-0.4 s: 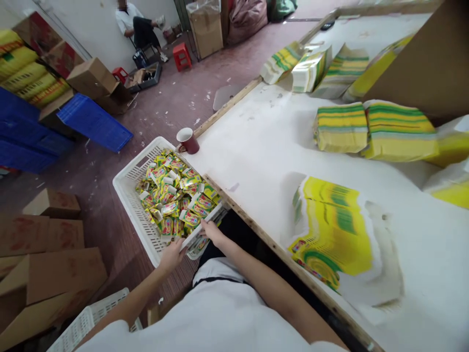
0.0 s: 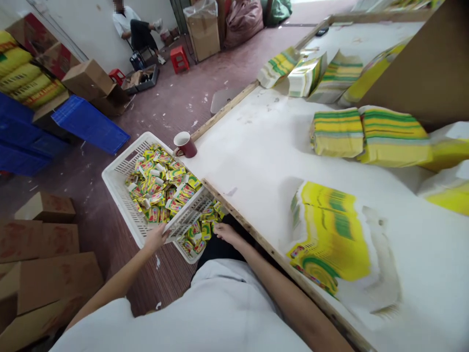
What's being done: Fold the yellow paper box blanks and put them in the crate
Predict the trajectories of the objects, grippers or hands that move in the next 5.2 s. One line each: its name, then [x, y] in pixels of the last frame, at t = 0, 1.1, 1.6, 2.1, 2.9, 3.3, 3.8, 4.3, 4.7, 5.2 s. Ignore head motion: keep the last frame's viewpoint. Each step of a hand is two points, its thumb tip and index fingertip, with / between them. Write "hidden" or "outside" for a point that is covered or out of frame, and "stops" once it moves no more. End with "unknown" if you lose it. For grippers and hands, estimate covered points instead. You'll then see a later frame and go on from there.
white plastic crate of boxes: [155, 191] [169, 209] [164, 208] [169, 214] [161, 207] [158, 199] stops
stack of yellow box blanks: [337, 240] [337, 240] [337, 240] [337, 240] [337, 240] [337, 240] [329, 234] [334, 233] [324, 228] [299, 199]
left hand: [169, 231]/[169, 229] [181, 264]/[190, 253] [178, 258]/[186, 248] [189, 261]/[195, 248] [173, 247]/[178, 237] [237, 226]/[232, 203] [360, 210]/[347, 185] [327, 258]/[343, 204] [310, 231]/[329, 207] [294, 192]/[296, 197]
right hand: [210, 225]/[210, 222] [231, 232]/[230, 231] [234, 236]/[234, 235] unknown

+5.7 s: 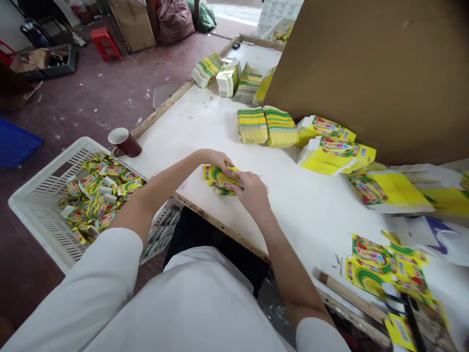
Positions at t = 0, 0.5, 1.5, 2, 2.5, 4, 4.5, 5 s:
yellow paper box: [222, 175] [220, 173] [179, 196] [191, 213] [206, 215] [187, 210] hidden hidden
yellow paper box: hidden hidden hidden hidden hidden [225, 175] [226, 175] [194, 201]
left hand: [231, 175]/[235, 172] [180, 189]/[174, 179] [167, 184]/[186, 184] [160, 210]/[180, 186] [210, 232]/[203, 197] [165, 196]/[177, 195] [130, 194]/[99, 188] [191, 198]/[202, 185]
right hand: [231, 181]/[230, 174] [230, 185]/[234, 175] [189, 216]/[190, 201] [210, 214]/[201, 213] [212, 214]/[210, 194] [195, 226]/[189, 216] [239, 188]/[242, 172] [206, 221]/[209, 204]

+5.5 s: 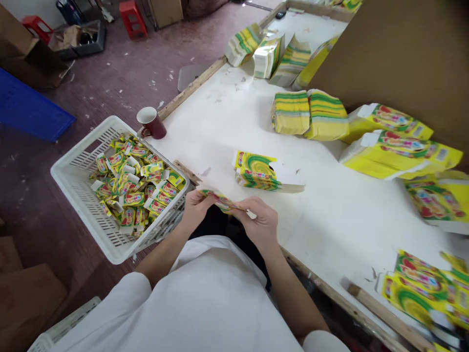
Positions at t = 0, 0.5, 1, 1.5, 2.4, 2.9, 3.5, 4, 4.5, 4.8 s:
yellow paper box: [222, 201] [235, 203] [233, 207] [221, 201] hidden hidden hidden hidden hidden hidden
yellow paper box: hidden hidden hidden hidden [257, 165] [227, 190] [225, 197] [238, 201] [238, 203] [233, 204]
left hand: [216, 199]/[219, 187] [234, 222]/[234, 190] [238, 216]/[239, 191] [200, 185]/[208, 184] [158, 171]/[136, 164] [229, 197]/[233, 177] [216, 195]/[216, 184] [231, 218]/[233, 186] [229, 215]/[237, 192] [237, 213]/[239, 189]
right hand: [236, 205]/[233, 204] [242, 206]/[249, 179] [233, 211]/[239, 184] [228, 212]/[244, 187] [260, 184]/[274, 162] [239, 205]/[245, 189] [239, 205]/[234, 201] [250, 205]/[252, 179] [242, 196]/[226, 188] [235, 207]/[240, 181]

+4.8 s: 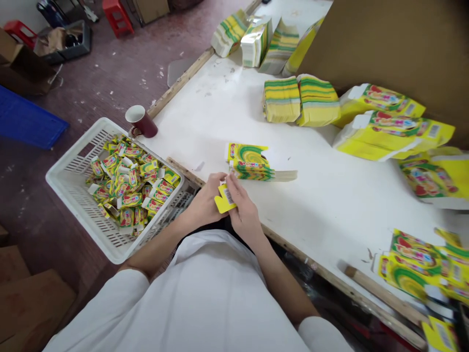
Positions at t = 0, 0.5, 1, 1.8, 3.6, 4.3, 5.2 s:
yellow paper box: [226, 197] [211, 185] [194, 187] [140, 175] stops
yellow paper box: hidden hidden hidden [249, 154] [206, 179] [214, 184] [223, 195]
left hand: [231, 206]/[232, 182] [182, 171]/[196, 166] [167, 177]/[187, 172] unknown
right hand: [228, 199]/[232, 173] [222, 206]/[218, 185] [207, 200]/[205, 181] [256, 171]/[268, 149] [217, 194]/[222, 176] [236, 186]/[229, 184] [215, 204]/[217, 172]

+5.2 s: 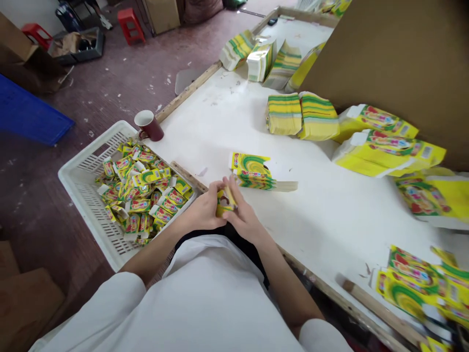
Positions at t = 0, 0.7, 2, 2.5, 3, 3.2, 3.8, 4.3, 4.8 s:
yellow paper box: [226, 200] [225, 194] [141, 198] stops
yellow paper box: hidden [252, 163] [221, 186] [225, 204] [232, 204] [228, 204] [226, 203] [151, 177] [151, 177]
left hand: [227, 216]/[231, 191] [227, 208]/[218, 180] [211, 188]/[218, 178] [225, 219]/[227, 187] [237, 213]/[234, 190] [234, 215]/[237, 195] [225, 217]/[222, 189] [161, 188]/[137, 164] [241, 190]/[232, 172]
right hand: [218, 209]/[222, 178] [231, 206]/[227, 197] [224, 201]/[227, 189] [230, 207]/[227, 192] [238, 195]/[232, 177] [222, 215]/[230, 181] [231, 216]/[224, 203] [262, 177]/[270, 159] [263, 183]/[268, 168]

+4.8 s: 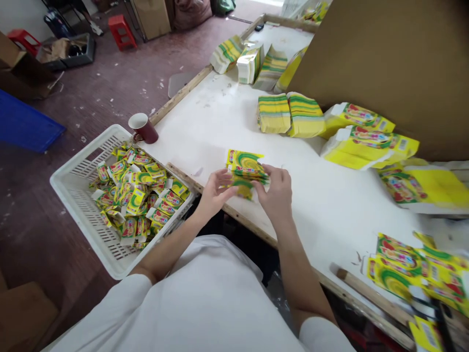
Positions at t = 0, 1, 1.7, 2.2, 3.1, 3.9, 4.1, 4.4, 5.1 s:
yellow paper box: [243, 189] [243, 201] [220, 187] [206, 197] [217, 200] [230, 203] [222, 203] [221, 197] [168, 183]
left hand: [236, 187]/[227, 170] [209, 196]/[204, 187] [216, 193]/[218, 179] [222, 203]/[210, 176] [184, 207]/[197, 164] [223, 216]/[230, 196] [226, 213]/[224, 182] [221, 212]/[216, 187] [173, 193]/[160, 177]
right hand: [256, 179]/[261, 165] [247, 209]/[253, 211] [231, 202]/[230, 192] [230, 203]/[218, 196] [239, 204]/[234, 204] [225, 208]/[232, 175] [225, 211]/[216, 191] [233, 208]/[224, 196] [235, 198]/[220, 188]

